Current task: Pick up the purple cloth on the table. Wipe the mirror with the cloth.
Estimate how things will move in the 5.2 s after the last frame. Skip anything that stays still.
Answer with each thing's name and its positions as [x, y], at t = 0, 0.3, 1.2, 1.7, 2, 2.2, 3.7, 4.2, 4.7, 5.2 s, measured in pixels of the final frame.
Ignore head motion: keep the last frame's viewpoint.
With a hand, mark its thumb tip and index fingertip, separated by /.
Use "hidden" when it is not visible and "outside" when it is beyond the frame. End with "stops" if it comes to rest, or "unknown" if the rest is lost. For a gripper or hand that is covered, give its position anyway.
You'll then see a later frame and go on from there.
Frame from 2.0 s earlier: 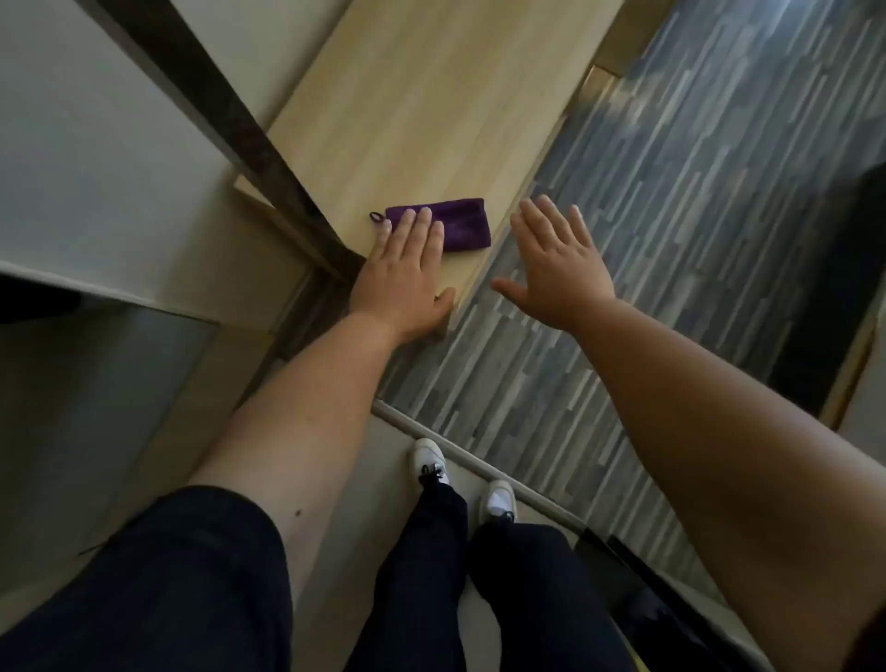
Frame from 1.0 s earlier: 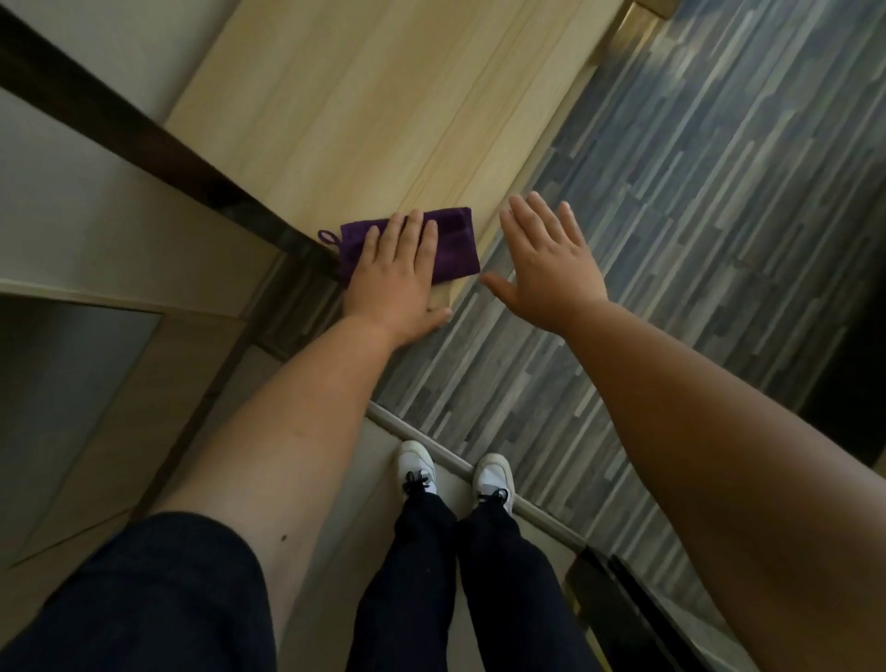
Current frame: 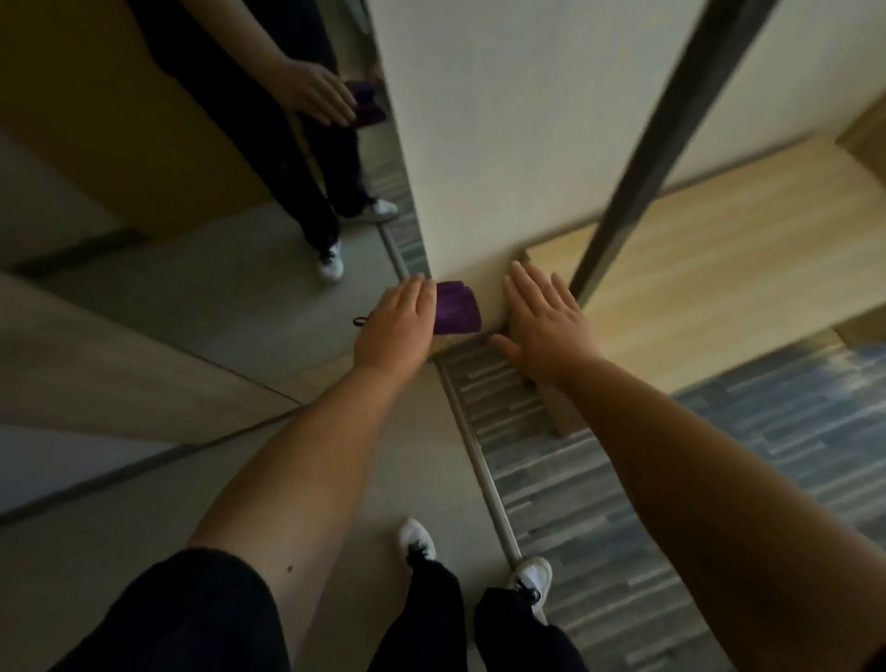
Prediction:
purple cloth: [432, 308] [272, 244] outside hidden hidden hidden hidden hidden outside hidden
left hand: [412, 323]/[421, 284] [245, 253]/[246, 194] unknown
right hand: [489, 331]/[508, 269] [338, 227]/[349, 145] unknown

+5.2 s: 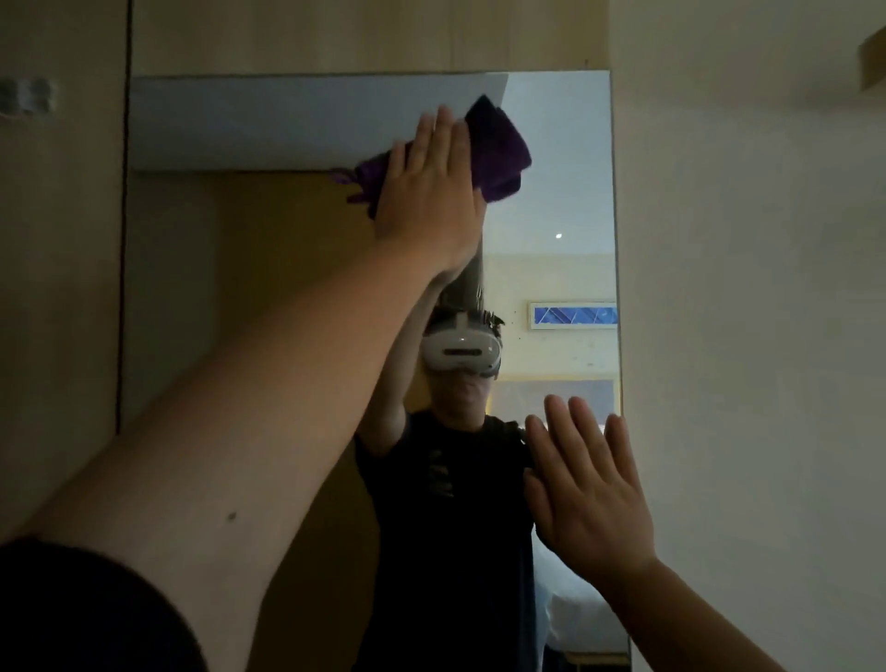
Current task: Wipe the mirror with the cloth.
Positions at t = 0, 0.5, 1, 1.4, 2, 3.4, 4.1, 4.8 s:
purple cloth: [443, 162] [494, 281] [522, 541] [559, 263] [597, 448] [382, 634] outside outside
left hand: [475, 182]/[453, 119] [524, 310]/[512, 244] [551, 570]/[544, 497] [587, 291]/[568, 225] [628, 480]/[617, 410] outside/[412, 600] outside outside
right hand: [531, 467]/[538, 413] [558, 461]/[561, 415] [661, 508]/[677, 452] [659, 508]/[679, 451] [657, 506]/[674, 450] [431, 669]/[449, 617] outside outside

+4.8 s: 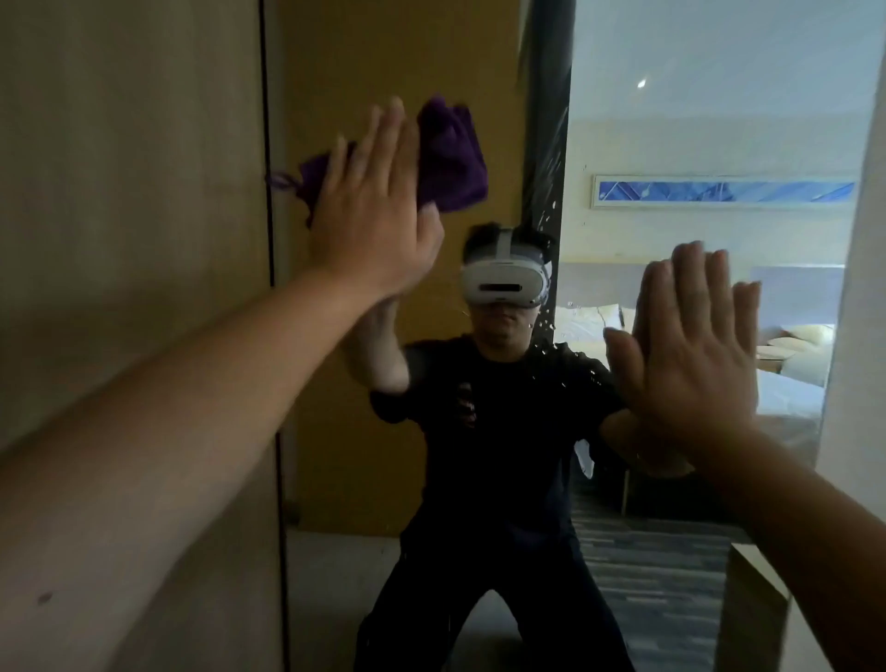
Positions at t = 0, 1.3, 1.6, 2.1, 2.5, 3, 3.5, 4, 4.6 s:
purple cloth: [395, 169] [535, 26] [582, 45] [565, 441] [656, 8] [702, 243] [705, 371] [804, 151] [710, 586]
left hand: [429, 194]/[405, 111] [573, 46]/outside [617, 80]/outside [586, 486]/[591, 406] [701, 35]/outside [738, 286]/[741, 198] [732, 409]/[749, 328] [843, 189]/[854, 94] [727, 623]/[763, 555]
right hand: [621, 319]/[676, 254] [605, 343]/[647, 279] [624, 339]/[660, 279] [717, 387]/[733, 332] [712, 386]/[732, 334] [777, 389]/[803, 336] [767, 484]/[805, 429] [856, 413]/[878, 371] [853, 429]/outside

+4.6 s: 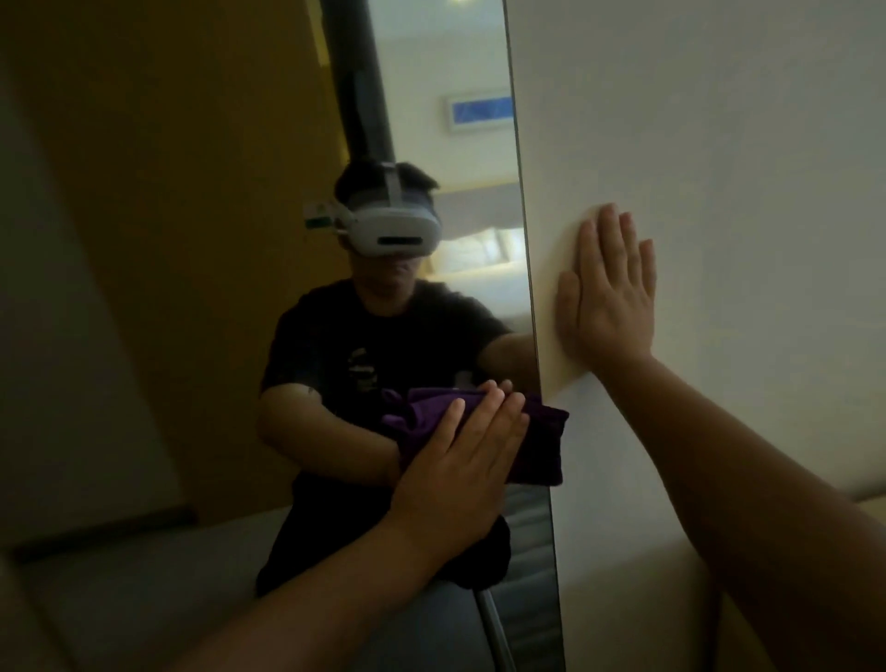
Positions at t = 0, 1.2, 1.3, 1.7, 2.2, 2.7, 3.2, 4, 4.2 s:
purple cloth: [482, 441] [285, 372] [281, 345] [283, 583] [119, 506] [176, 630] [119, 622] [219, 646] [292, 479]
left hand: [502, 467]/[515, 399] [325, 400]/[294, 322] [316, 365]/[288, 289] [306, 603]/[307, 546] [174, 510]/[129, 443] [211, 642]/[193, 587] [164, 620]/[117, 569] [251, 650]/[235, 595] [308, 486]/[306, 427]
right hand: [571, 266]/[595, 215] [335, 284]/[331, 216] [340, 279]/[335, 217] [310, 314]/[308, 249] [244, 392]/[238, 328] [230, 435]/[226, 370] [228, 567]/[200, 516] [310, 483]/[279, 448] [425, 413]/[404, 375]

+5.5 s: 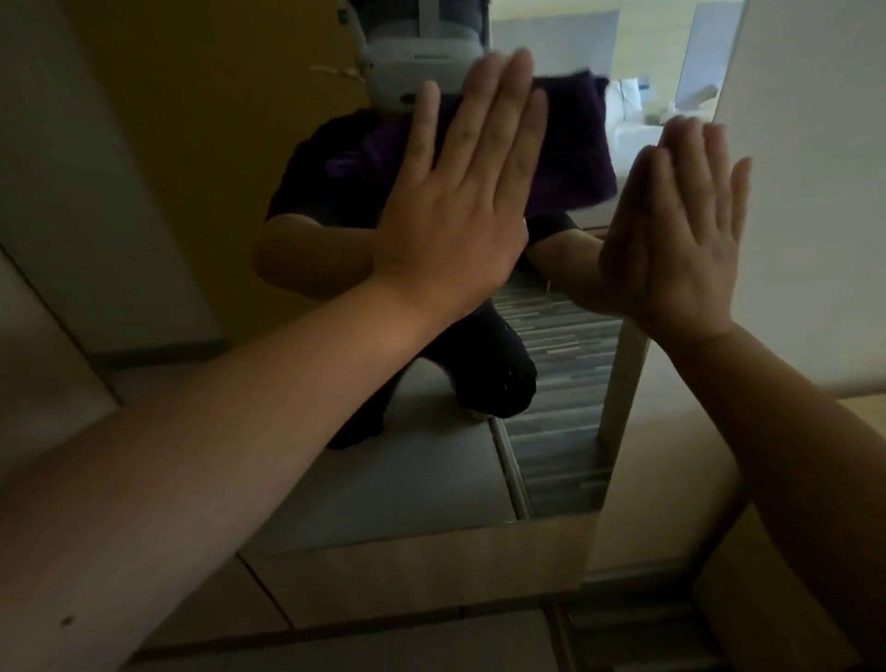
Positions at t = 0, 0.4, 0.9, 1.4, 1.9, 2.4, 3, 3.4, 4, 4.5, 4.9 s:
purple cloth: [496, 152] [513, 435] [636, 62] [603, 368] [602, 319] [558, 479] [411, 391] [378, 506] [259, 397] [255, 500] [273, 539]
left hand: [519, 177]/[532, 77] [514, 459]/[547, 409] [661, 88]/outside [618, 397]/[651, 339] [623, 337]/[659, 277] [557, 499]/[599, 469] [425, 406]/[439, 354] [382, 519]/[404, 487] [282, 403]/[259, 356] [269, 504]/[256, 468] [276, 536]/[288, 496]
right hand: [644, 201]/[680, 140] [643, 227]/[663, 173] [778, 156]/[801, 90] [685, 261]/[732, 199] [689, 275]/[730, 219] [661, 356]/[692, 312] [532, 317]/[552, 254] [452, 395]/[461, 352] [389, 402]/[376, 355] [382, 381]/[371, 337] [378, 381]/[370, 334]

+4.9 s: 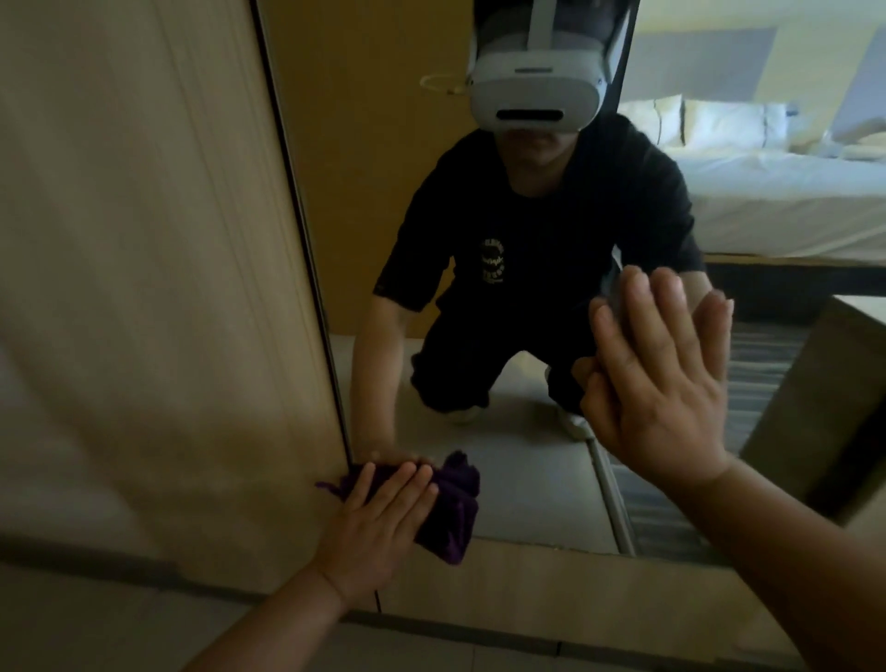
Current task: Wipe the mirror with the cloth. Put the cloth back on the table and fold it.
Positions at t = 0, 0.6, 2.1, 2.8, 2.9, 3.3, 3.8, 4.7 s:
purple cloth: [411, 510] outside outside hidden hidden hidden hidden hidden
left hand: [412, 508]/[432, 467] outside outside unknown
right hand: [595, 354]/[611, 294] outside unknown

